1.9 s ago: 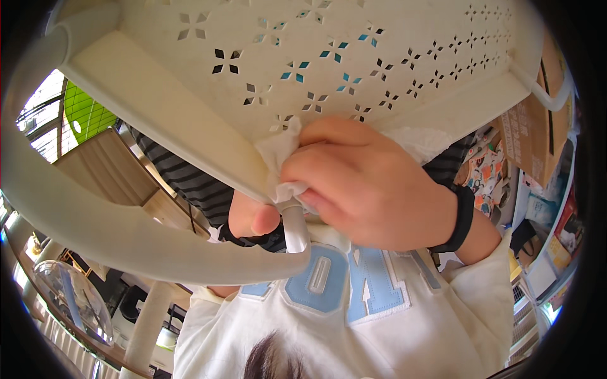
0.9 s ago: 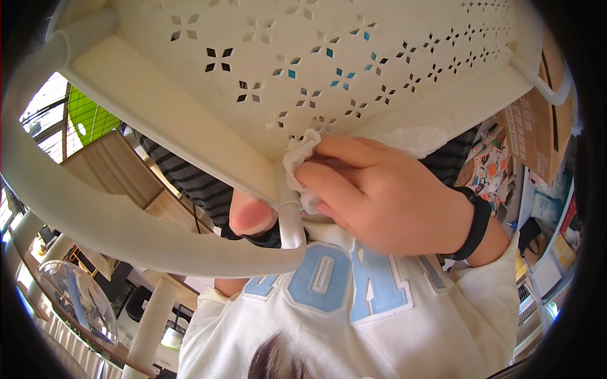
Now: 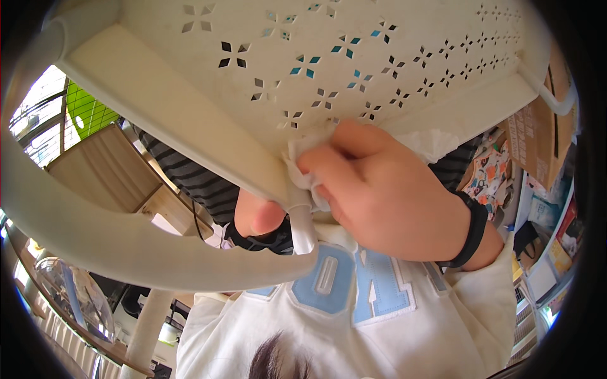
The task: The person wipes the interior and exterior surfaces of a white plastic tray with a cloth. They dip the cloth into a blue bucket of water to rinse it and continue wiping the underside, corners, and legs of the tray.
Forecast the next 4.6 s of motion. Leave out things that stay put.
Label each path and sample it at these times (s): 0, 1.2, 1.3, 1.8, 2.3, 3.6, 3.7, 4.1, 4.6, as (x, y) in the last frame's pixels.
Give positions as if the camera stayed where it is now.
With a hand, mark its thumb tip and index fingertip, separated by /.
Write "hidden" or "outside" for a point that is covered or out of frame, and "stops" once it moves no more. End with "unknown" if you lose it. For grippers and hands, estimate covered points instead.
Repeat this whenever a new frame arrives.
white perforated plastic tray: (334, 52) (337, 56) (335, 56) (331, 49) (344, 35) (334, 35) (334, 36) (334, 36) (339, 34)
white wiping cloth: (308, 159) (398, 140) (311, 165) (503, 98) (474, 98) (492, 48) (478, 54) (488, 51) (378, 82)
left hand: (241, 189)/(282, 142) (231, 200)/(266, 158) (230, 200)/(266, 158) (250, 208)/(289, 163) (247, 207)/(280, 156) (242, 186)/(256, 159) (243, 186)/(256, 158) (238, 185)/(253, 153) (225, 173)/(248, 142)
right hand: (335, 184)/(311, 166) (427, 159)/(405, 142) (359, 191)/(334, 176) (516, 100)/(512, 83) (454, 142)/(457, 120) (491, 85)/(498, 79) (476, 90)/(482, 88) (487, 84)/(494, 72) (399, 111)/(406, 110)

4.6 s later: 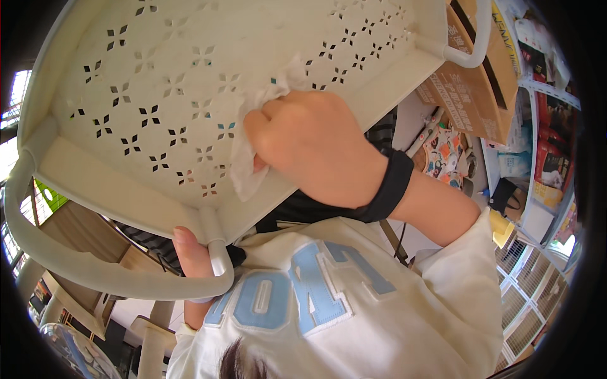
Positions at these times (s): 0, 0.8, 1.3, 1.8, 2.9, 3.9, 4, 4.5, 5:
white perforated plastic tray: (232, 81) (226, 86) (236, 80) (239, 86) (218, 104) (212, 102) (216, 102) (211, 102) (209, 103)
white wiping cloth: (256, 118) (292, 110) (249, 136) (241, 149) (350, 63) (243, 109) (229, 143) (244, 116) (211, 156)
left hand: (164, 226)/(182, 195) (179, 232)/(193, 197) (180, 225)/(191, 195) (180, 224)/(195, 194) (187, 232)/(204, 197) (190, 230)/(209, 199) (188, 230)/(208, 197) (193, 231)/(212, 196) (188, 222)/(209, 194)
right hand: (282, 137)/(288, 134) (313, 109)/(317, 100) (274, 153)/(277, 138) (270, 168)/(274, 160) (364, 85)/(365, 77) (257, 136)/(247, 129) (249, 161)/(241, 157) (259, 134)/(259, 125) (234, 163)/(239, 161)

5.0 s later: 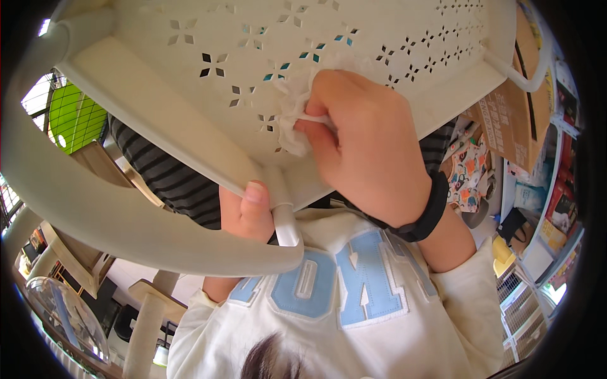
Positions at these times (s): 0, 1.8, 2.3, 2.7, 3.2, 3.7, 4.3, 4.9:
white perforated plastic tray: (302, 52) (326, 27) (336, 21) (314, 17) (314, 9) (333, 4) (338, 5) (328, 4)
white wiping cloth: (299, 106) (270, 54) (152, 55) (259, 108) (191, 76) (146, 0) (143, 8) (149, 10)
left hand: (250, 176)/(270, 152) (246, 175)/(252, 144) (250, 172)/(255, 159) (225, 164)/(239, 133) (223, 169)/(237, 151) (235, 166)/(253, 158) (240, 171)/(255, 168) (228, 172)/(234, 141)
right hand: (320, 120)/(334, 117) (276, 145)/(229, 106) (209, 70)/(149, 16) (286, 188)/(240, 137) (230, 149)/(170, 65) (221, 88)/(164, 33) (200, 73)/(191, 47) (205, 71)/(180, 52)

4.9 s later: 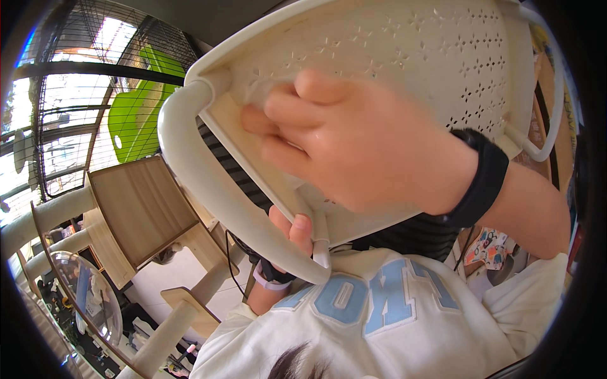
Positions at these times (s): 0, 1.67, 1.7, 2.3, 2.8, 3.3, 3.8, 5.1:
white perforated plastic tray: (387, 97) (374, 103) (375, 104) (374, 113) (373, 110) (372, 112) (373, 117) (379, 104)
white wiping cloth: (266, 95) (326, 200) (327, 200) (329, 228) (338, 227) (323, 198) (343, 212) (333, 182)
left hand: (302, 220)/(304, 195) (295, 214)/(314, 186) (295, 214)/(315, 186) (302, 220)/(323, 201) (302, 220)/(322, 188) (299, 217)/(319, 187) (299, 220)/(318, 181) (300, 218)/(313, 200)
right hand: (309, 158)/(289, 136) (361, 240)/(353, 229) (360, 238)/(350, 227) (369, 228)/(348, 222) (380, 230)/(359, 225) (353, 234)/(337, 221) (375, 239)/(367, 227) (349, 221)/(348, 206)

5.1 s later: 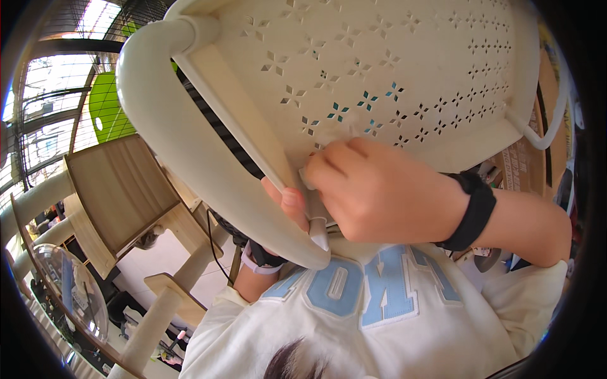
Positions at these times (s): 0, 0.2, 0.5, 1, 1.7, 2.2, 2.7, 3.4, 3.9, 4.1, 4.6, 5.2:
white wiping cloth: (327, 152) (280, 82) (274, 33) (317, 141) (305, 11) (253, 35) (261, 25) (274, 13) (273, 11) (267, 21) (320, 5) outside
left hand: (290, 193)/(303, 174) (306, 192)/(312, 180) (301, 191)/(309, 181) (305, 194)/(297, 189) (319, 210)/(300, 206) (320, 206)/(299, 203) (320, 208)/(296, 203) (306, 189)/(294, 201) (309, 191)/(305, 192) (299, 188)/(310, 173) (287, 182)/(313, 161) (289, 178)/(313, 162)
right hand: (346, 197)/(345, 179) (354, 149)/(320, 109) (316, 118)/(268, 80) (354, 187)/(317, 163) (319, 76)/(290, 38) (296, 62)/(259, 17) (309, 60)/(263, 7) (315, 61)/(255, 8) (320, 51)/(245, 3) (324, 62)/(232, 13) (365, 49)/outside (373, 24)/outside

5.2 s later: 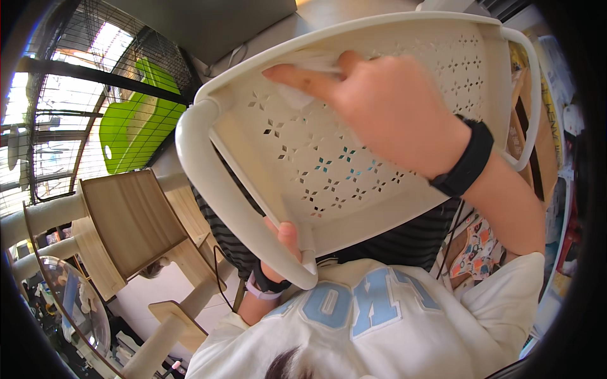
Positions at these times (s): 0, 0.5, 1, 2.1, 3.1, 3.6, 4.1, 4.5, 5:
white perforated plastic tray: (360, 121) (358, 118) (364, 119) (359, 134) (336, 135) (351, 138) stops
white wiping cloth: (305, 78) (302, 75) (424, 58) (369, 77) (331, 79) (319, 90) (308, 94) (342, 84) (354, 77)
left hand: (289, 221)/(308, 207) (290, 225)/(309, 205) (293, 227)/(300, 216) (248, 225)/(218, 71) (257, 202)/(233, 86) (251, 201)/(228, 86) unknown
right hand: (354, 95)/(283, 70) (348, 91)/(281, 74) (442, 73)/(405, 35) (386, 88)/(377, 57) (347, 40)/(362, 50) (337, 46)/(351, 57) (339, 48)/(353, 57) (370, 48)/(381, 53) (382, 32)/(393, 41)

